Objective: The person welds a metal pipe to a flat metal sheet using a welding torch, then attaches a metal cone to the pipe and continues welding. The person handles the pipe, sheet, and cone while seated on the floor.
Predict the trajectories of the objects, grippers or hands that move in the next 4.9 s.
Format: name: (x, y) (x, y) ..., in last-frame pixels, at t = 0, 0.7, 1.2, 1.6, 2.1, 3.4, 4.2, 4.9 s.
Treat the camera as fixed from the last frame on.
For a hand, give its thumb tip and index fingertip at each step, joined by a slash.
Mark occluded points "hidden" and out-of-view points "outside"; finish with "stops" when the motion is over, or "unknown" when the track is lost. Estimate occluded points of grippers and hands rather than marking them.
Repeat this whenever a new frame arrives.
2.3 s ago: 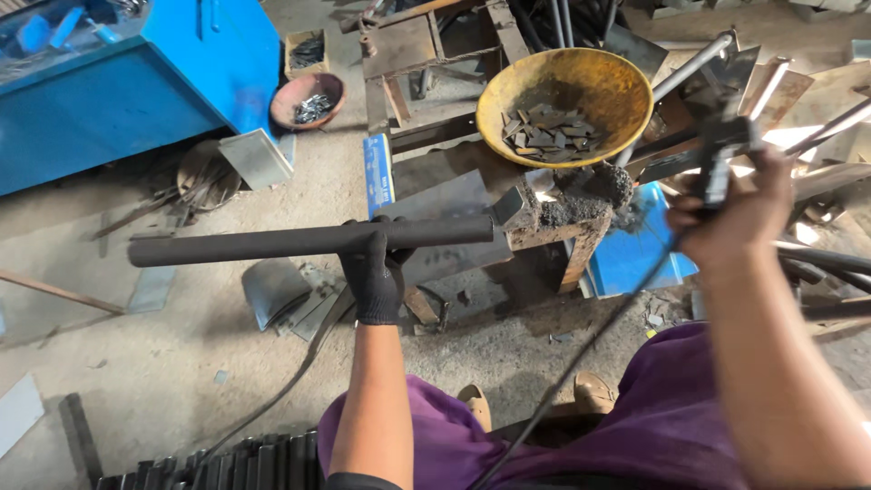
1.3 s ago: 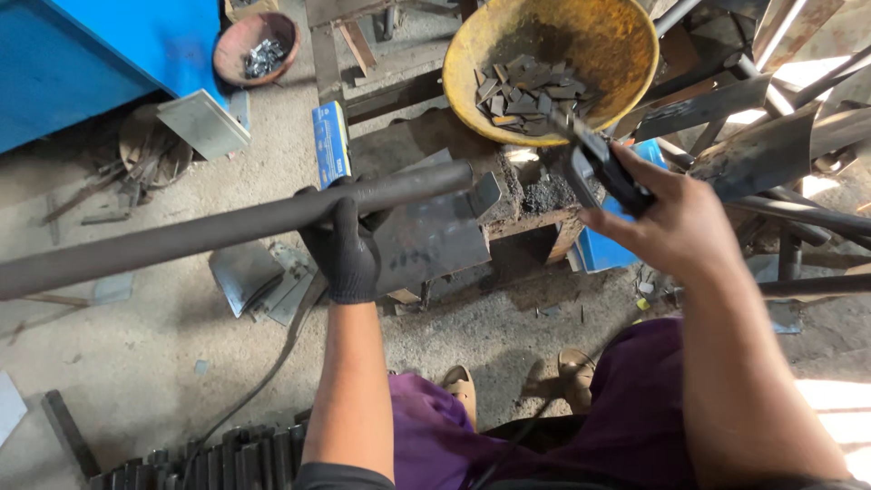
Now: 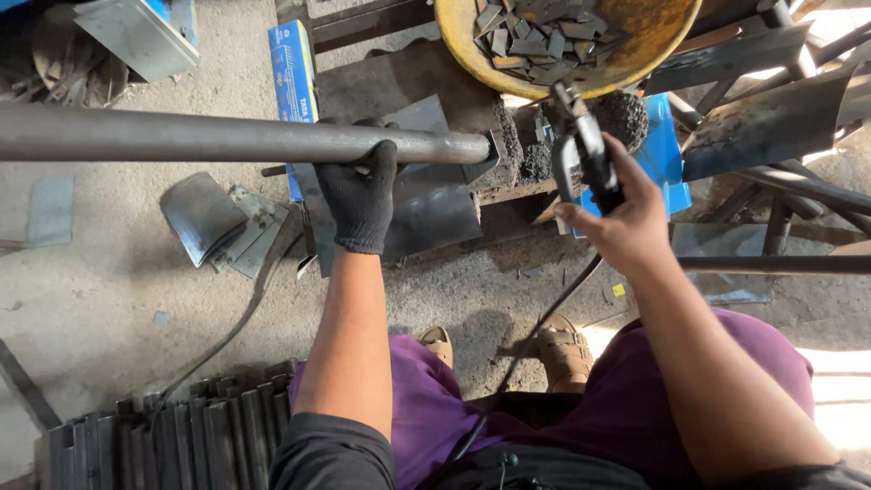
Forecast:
dark steel pipe: (265, 140) (276, 127) (280, 132) (284, 129) (283, 128) (283, 124) stops
black welding electrode holder: (585, 152) (563, 164) (562, 164) (561, 162) (557, 165) stops
left hand: (391, 146)/(339, 122) (405, 141)/(372, 121) (405, 143)/(358, 121) (407, 139)/(365, 119) (409, 139)/(378, 121) (406, 136)/(358, 113) (406, 136)/(355, 111) (404, 132)/(374, 117)
right hand: (558, 209)/(600, 135) (538, 222)/(577, 151) (539, 222)/(576, 151) (541, 221)/(576, 150) (537, 226)/(573, 153) stops

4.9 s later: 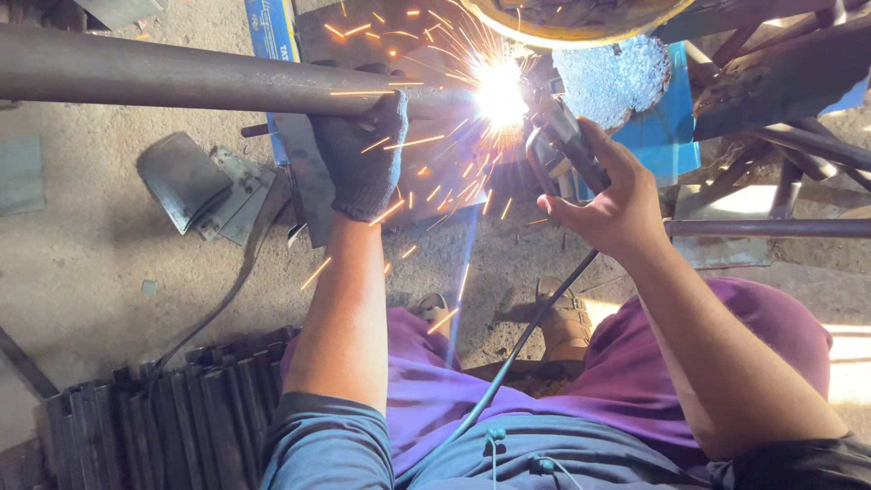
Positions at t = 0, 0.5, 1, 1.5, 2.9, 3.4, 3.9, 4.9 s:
dark steel pipe: (265, 84) (268, 86) (272, 88) (275, 86) (279, 92) (286, 95) (283, 94) (269, 93)
black welding electrode holder: (563, 132) (568, 136) (565, 138) (567, 134) (572, 130) (575, 132) (617, 117) (587, 131)
left hand: (401, 96)/(367, 79) (402, 97)/(369, 73) (402, 99)/(356, 78) (404, 102)/(355, 74) (365, 90)/(314, 69) (373, 87)/(329, 69) stops
right hand: (544, 204)/(589, 120) (546, 204)/(586, 117) (547, 207)/(587, 124) (545, 198)/(587, 115) (544, 194)/(589, 115) (543, 197)/(586, 119) (583, 179)/(620, 108) (567, 186)/(619, 127)

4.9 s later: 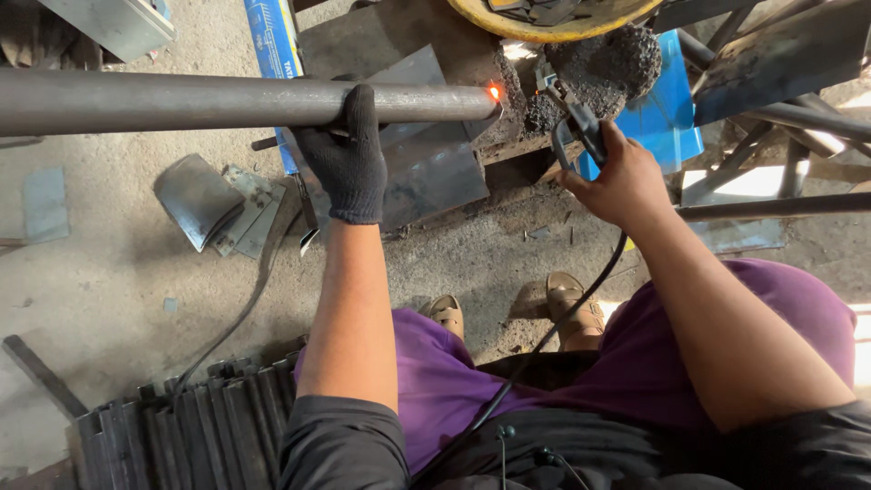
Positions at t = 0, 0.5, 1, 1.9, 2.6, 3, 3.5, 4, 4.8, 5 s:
dark steel pipe: (265, 102) (256, 93) (292, 86) (290, 87) (291, 78) (274, 89) (245, 124) (390, 71) (195, 169) (197, 175)
flat steel sheet with tab: (401, 150) (395, 157) (391, 165) (394, 163) (394, 163) (394, 163) (385, 163) (268, 99) (395, 118) (386, 134)
black welding electrode holder: (577, 122) (591, 126) (530, 185) (534, 182) (544, 175) (588, 130) (589, 143) (538, 168) (483, 193) (487, 197)
left hand: (365, 95)/(317, 78) (366, 93)/(315, 81) (372, 88)/(318, 71) (376, 85)/(320, 68) (380, 88)/(323, 73) (371, 88)/(320, 76) (340, 84)/(314, 95) (424, 113)/(410, 90) (322, 158)/(291, 152) (319, 160)/(282, 152)
right hand: (562, 177)/(609, 117) (609, 170)/(620, 122) (547, 207)/(550, 177) (550, 201)/(554, 171) (563, 195)/(558, 174) (608, 157)/(613, 129) (611, 155)/(602, 135) (527, 220)/(557, 153) (479, 253)/(500, 178) (479, 255)/(501, 182)

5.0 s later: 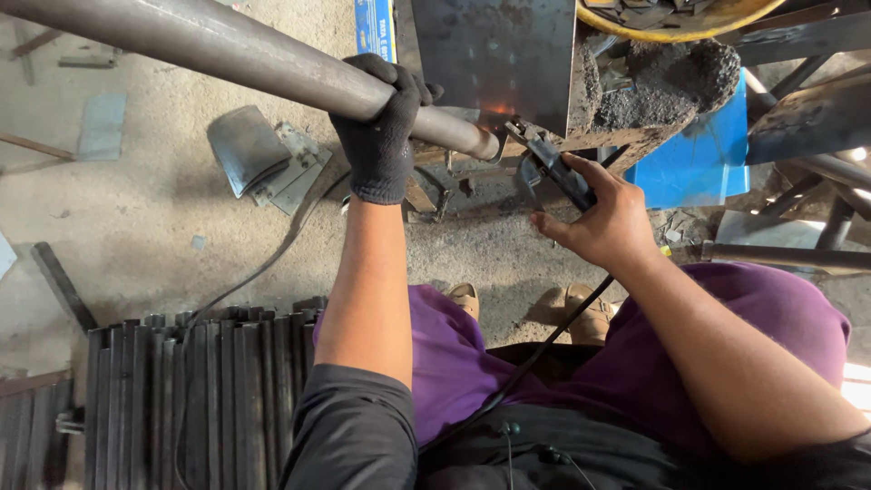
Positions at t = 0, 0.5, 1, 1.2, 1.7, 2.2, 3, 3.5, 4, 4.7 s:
dark steel pipe: (306, 75) (322, 63) (353, 67) (352, 67) (361, 64) (364, 67) (369, 72) (368, 66) (292, 35) (501, 115)
flat steel sheet with tab: (495, 54) (495, 54) (495, 54) (495, 54) (495, 54) (495, 54) (495, 54) (495, 54) (479, 41) (648, 278)
black welding electrode holder: (553, 166) (548, 172) (547, 174) (550, 176) (553, 174) (550, 178) (550, 178) (561, 164) outside (835, 340)
left hand: (417, 86)/(387, 71) (413, 73)/(388, 60) (422, 70)/(394, 53) (423, 60)/(403, 51) (422, 72)/(394, 48) (425, 69)/(405, 54) (426, 73)/(394, 61) (414, 67)/(369, 39) outside (545, 141)/(534, 111)
right hand: (534, 221)/(567, 155) (529, 222)/(565, 155) (527, 226)/(564, 158) (528, 227)/(565, 159) (531, 225)/(571, 156) (530, 228)/(565, 158) (531, 226)/(567, 158) (552, 205)/(585, 142) outside/(839, 242) outside

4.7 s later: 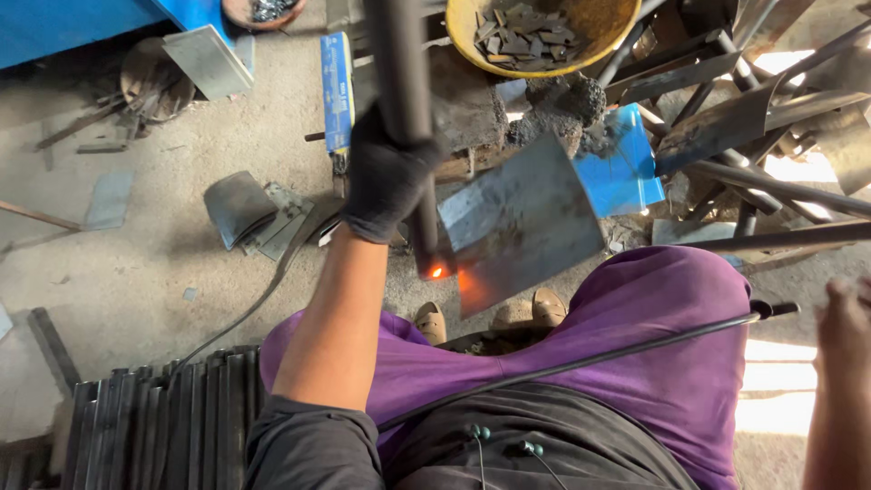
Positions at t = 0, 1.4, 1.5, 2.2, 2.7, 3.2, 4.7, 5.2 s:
dark steel pipe: (408, 122) (475, 251) (483, 251) (476, 254) (476, 257) (473, 228) (484, 225) (476, 229)
flat steel sheet with tab: (520, 225) (465, 227) (469, 231) (472, 242) (471, 241) (458, 222) (474, 223) (470, 226)
left hand: (444, 139)/(433, 118) (470, 262)/(475, 239) (483, 271)/(471, 252) (497, 282)/(473, 281) (498, 282)/(473, 281) (506, 250)/(480, 252) (509, 254)/(485, 251) (494, 251)/(486, 252)
right hand: (827, 285)/(850, 277) (533, 202)/(536, 177) (533, 200)/(536, 175) (578, 220)/(580, 196) (558, 217)/(562, 195) (576, 221)/(580, 204) (557, 216)/(557, 202) (557, 218)/(560, 201)

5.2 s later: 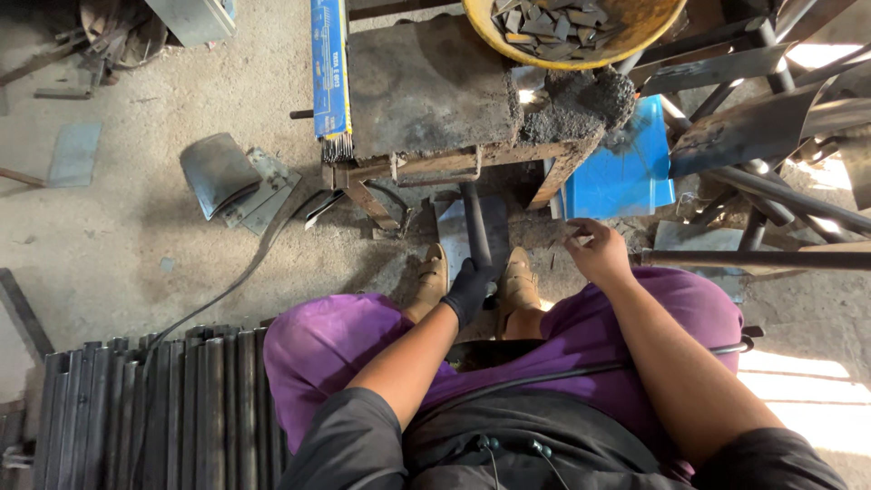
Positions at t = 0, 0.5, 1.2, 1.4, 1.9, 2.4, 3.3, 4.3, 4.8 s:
dark steel pipe: (479, 238) (481, 235) (481, 241) (484, 245) (479, 241) (483, 243) (479, 243) (491, 235) (497, 234)
left hand: (497, 265)/(489, 263) (505, 267)/(494, 264) (509, 305)/(494, 239) (510, 365)/(523, 302) (487, 288)/(469, 226) (497, 358)/(514, 305) (441, 238)/(403, 218) (506, 261)/(508, 277) (525, 279)/(520, 284)
right hand: (567, 239)/(572, 220) (567, 242)/(572, 223) (567, 240)/(572, 220) (568, 241)/(571, 221) (568, 242)/(573, 224) (568, 242)/(573, 223) (580, 246)/(587, 229) (579, 239)/(584, 222) (570, 234)/(575, 220)

